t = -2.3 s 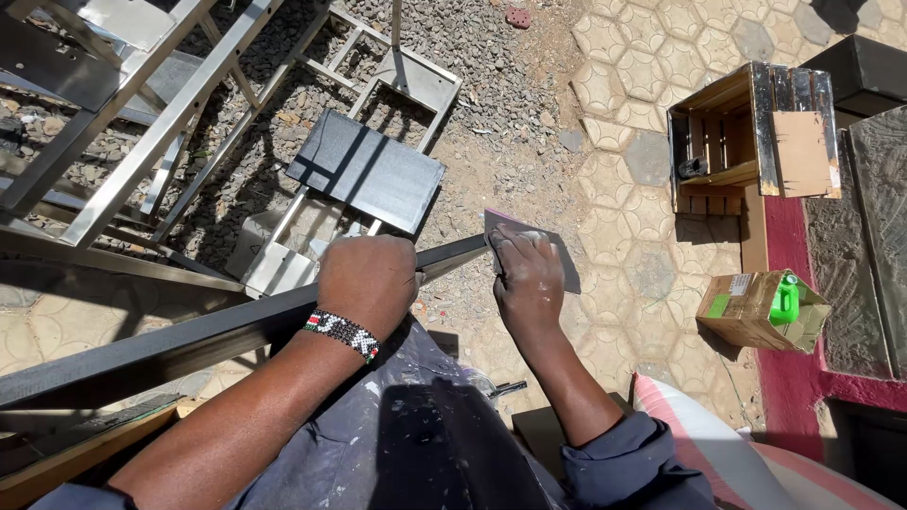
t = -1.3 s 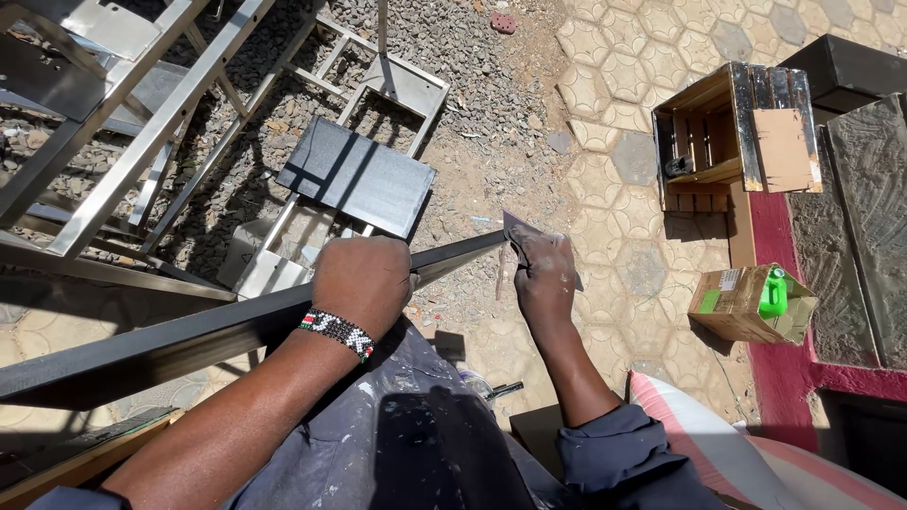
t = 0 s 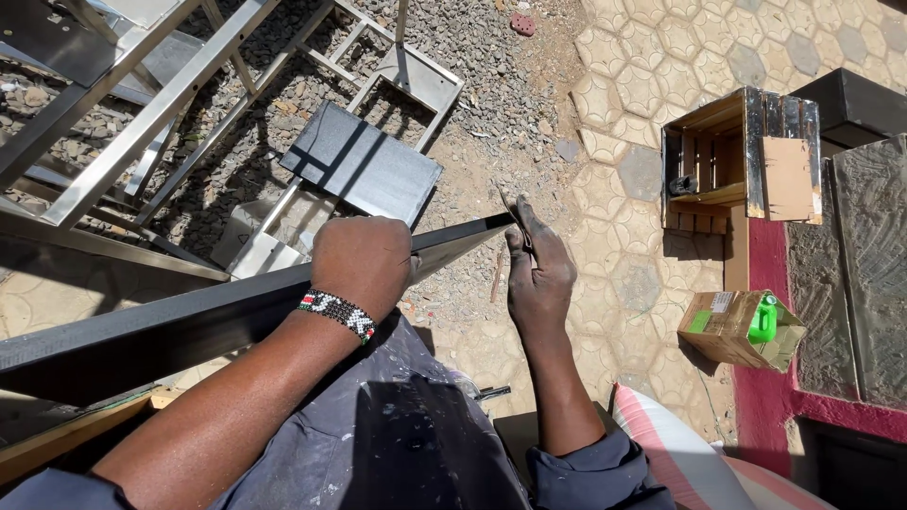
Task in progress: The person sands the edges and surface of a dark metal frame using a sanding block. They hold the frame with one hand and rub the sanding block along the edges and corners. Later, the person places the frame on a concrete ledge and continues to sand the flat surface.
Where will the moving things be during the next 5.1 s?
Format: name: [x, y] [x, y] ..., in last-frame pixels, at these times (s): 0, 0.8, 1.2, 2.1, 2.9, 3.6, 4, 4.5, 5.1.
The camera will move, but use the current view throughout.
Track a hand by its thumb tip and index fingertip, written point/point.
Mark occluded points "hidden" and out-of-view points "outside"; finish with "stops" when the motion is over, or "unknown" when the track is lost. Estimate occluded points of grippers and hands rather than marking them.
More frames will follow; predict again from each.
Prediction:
black rectangular panel: [255, 309] [263, 308] [264, 306] [245, 287] [233, 296] [396, 282] [396, 283] [379, 296] [381, 267]
folded dark sandpaper: [519, 227] [526, 233] [529, 237] [436, 240] [490, 240] [551, 247] [576, 271] [416, 311] [420, 291]
left hand: [392, 247]/[389, 260] [405, 251]/[404, 266] [405, 245]/[402, 260] [379, 226]/[373, 238] [368, 249]/[354, 251] [379, 260]/[358, 258] [381, 266]/[365, 261] [391, 251]/[376, 243] [372, 309]/[358, 233]
right hand: [513, 233]/[517, 207] [529, 248]/[522, 234] [500, 275]/[491, 241] [437, 270]/[408, 246] [488, 270]/[469, 239] [558, 278]/[551, 242] [585, 293]/[575, 272] [427, 322]/[415, 306] [440, 293]/[420, 287]

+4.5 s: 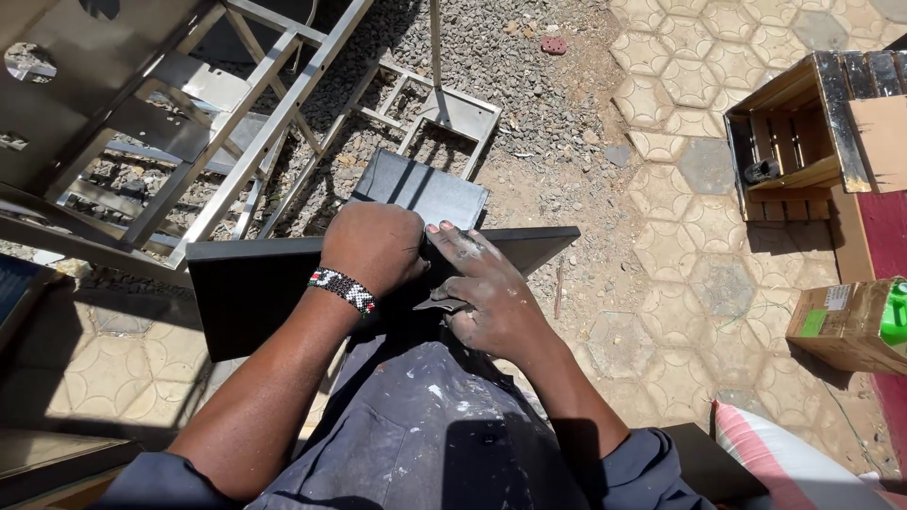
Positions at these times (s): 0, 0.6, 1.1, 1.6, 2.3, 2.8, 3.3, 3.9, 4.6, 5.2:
black rectangular panel: [408, 293] [403, 263] [306, 278] [419, 278] [350, 297] [274, 315] [259, 311] [292, 315] [265, 309] [240, 299]
folded dark sandpaper: [442, 303] [446, 286] [446, 289] [530, 271] [489, 265] [459, 315] [493, 235] [498, 208] [480, 198] [445, 251]
left hand: [415, 251]/[402, 246] [393, 297]/[373, 229] [416, 259]/[401, 221] [421, 252]/[398, 230] [396, 253]/[356, 235] [439, 263]/[412, 242] [419, 248]/[409, 216] [452, 243]/[443, 236] [449, 228]/[445, 227] [401, 229]/[381, 213]
right hand: [452, 312]/[441, 299] [465, 286]/[445, 282] [453, 290]/[438, 284] [548, 275]/[537, 268] [498, 267]/[496, 257] [475, 314]/[463, 302] [502, 241]/[496, 233] [502, 250]/[470, 215] [496, 209]/[475, 201] [445, 264]/[432, 255]

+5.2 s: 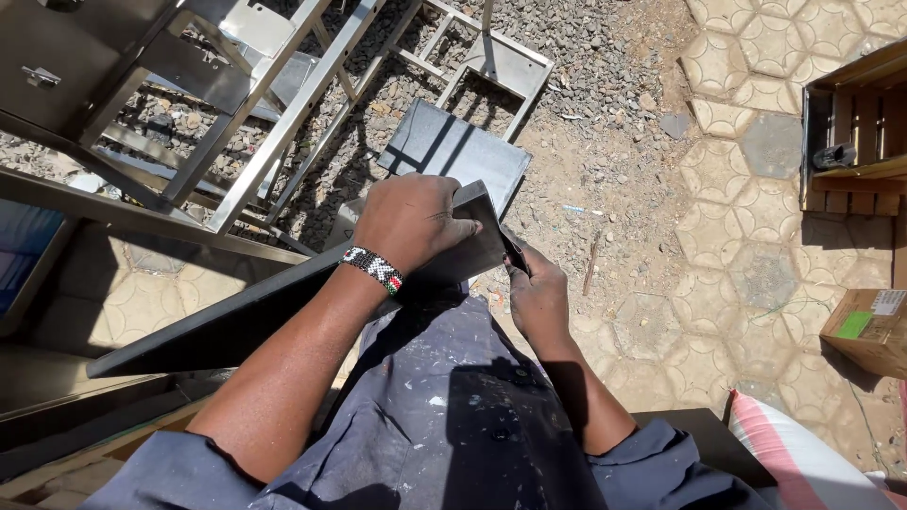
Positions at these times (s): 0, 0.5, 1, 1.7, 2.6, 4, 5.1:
black rectangular panel: [298, 295] [306, 292] [290, 303] [290, 323] [288, 333] [290, 300] [295, 296]
folded dark sandpaper: [514, 252] [493, 233] [463, 238] [478, 248] [466, 264] [551, 210] [495, 255]
left hand: [473, 227]/[450, 206] [467, 243]/[449, 217] [464, 252]/[422, 243] [459, 266]/[438, 248] [442, 283]/[430, 260] [481, 239]/[472, 231] [457, 230]/[449, 215]
right hand: [514, 267]/[500, 255] [515, 274]/[490, 224] [455, 262]/[449, 239] [490, 256]/[477, 265] [476, 295]/[459, 279] [561, 260]/[534, 219] [499, 273]/[489, 242]

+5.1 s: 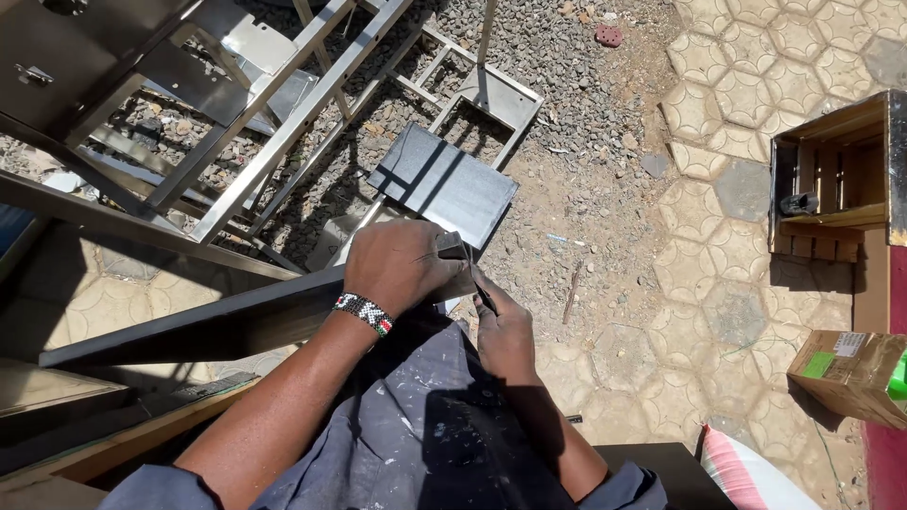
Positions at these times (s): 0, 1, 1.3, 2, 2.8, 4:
black rectangular panel: [276, 315] [273, 273] [295, 284] [313, 242] [311, 251] [308, 240]
folded dark sandpaper: [479, 285] [495, 261] [443, 242] [456, 236] [453, 236] [501, 254]
left hand: [443, 259]/[436, 243] [466, 242]/[446, 216] [435, 255]/[411, 240] [443, 235]/[415, 227] [439, 242]/[415, 232] [433, 240]/[423, 217]
right hand: [482, 303]/[474, 272] [496, 281]/[489, 249] [439, 269]/[428, 224] [458, 275]/[442, 237] [457, 277]/[441, 233] [508, 283]/[498, 254]

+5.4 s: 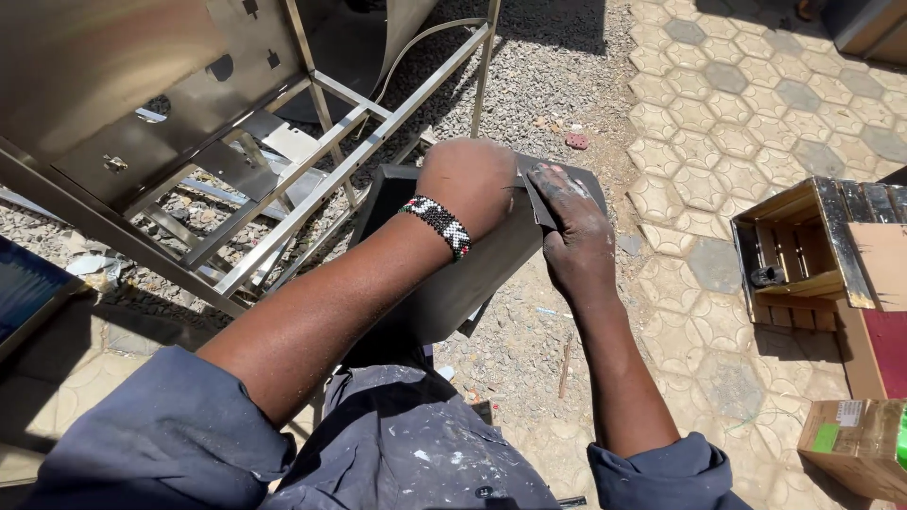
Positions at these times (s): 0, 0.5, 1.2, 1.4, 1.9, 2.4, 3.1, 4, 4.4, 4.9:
black rectangular panel: [453, 283] [492, 264] [424, 243] [429, 246] [434, 255] [436, 263] [421, 259] [439, 258] [416, 264] [508, 261]
folded dark sandpaper: [541, 198] [553, 238] [583, 204] [599, 209] [607, 215] [604, 223] [610, 234] [614, 229] [580, 242] [671, 284]
left hand: [498, 178]/[491, 189] [500, 183]/[497, 199] [510, 207]/[509, 220] [514, 212]/[515, 224] [520, 223]/[519, 235] [525, 229]/[525, 245] [515, 228]/[512, 241] [522, 226]/[522, 241] [512, 227]/[508, 242] [504, 229]/[487, 230]
right hand: [558, 228]/[529, 172] [564, 255]/[546, 226] [600, 235]/[577, 203] [622, 245]/[599, 211] [624, 245]/[601, 215] [621, 255]/[601, 222] [614, 263]/[596, 233] [627, 268]/[607, 230] [570, 283]/[542, 229] [685, 310]/[671, 284]

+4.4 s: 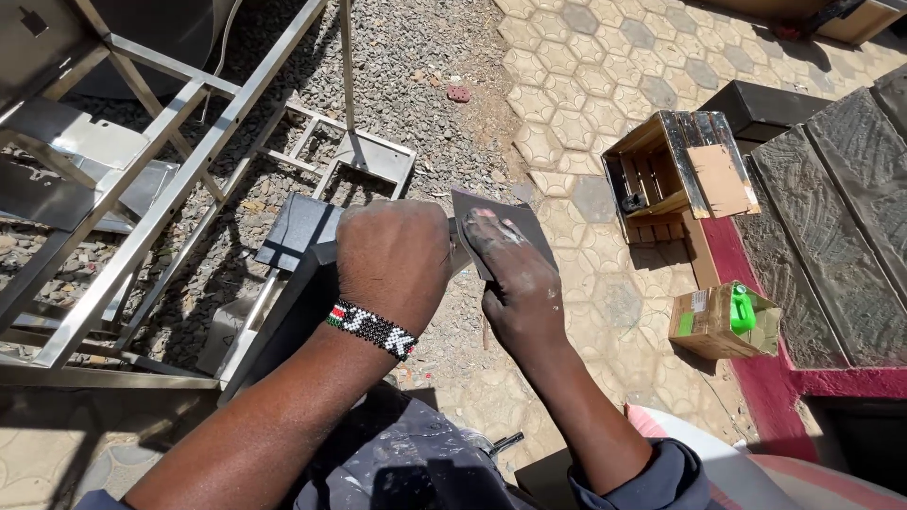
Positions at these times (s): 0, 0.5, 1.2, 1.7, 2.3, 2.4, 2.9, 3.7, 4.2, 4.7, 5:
black rectangular panel: [323, 290] [430, 267] [310, 272] [415, 290] [400, 290] [396, 283] [378, 270] [412, 291] [370, 283] [345, 294] [310, 307]
folded dark sandpaper: [499, 229] [580, 243] [484, 271] [470, 274] [486, 250] [469, 253] [455, 240] [442, 251] [427, 249] [434, 277] [403, 298]
left hand: [426, 227]/[424, 243] [419, 233]/[400, 237] [417, 218]/[412, 229] [423, 226]/[404, 233] [398, 224]/[379, 219] [413, 229]/[397, 200] [357, 283]/[321, 197] [401, 263]/[394, 200] [348, 239]/[304, 182] [404, 217]/[363, 196] [390, 213]/[339, 199]
right hand: [495, 272]/[458, 223] [595, 265]/[579, 243] [492, 278]/[485, 269] [482, 276]/[473, 270] [498, 253]/[489, 249] [488, 254]/[478, 246] [471, 245]/[464, 237] [462, 255]/[454, 246] [448, 256]/[447, 248] [425, 283]/[425, 278] [406, 307]/[403, 300]

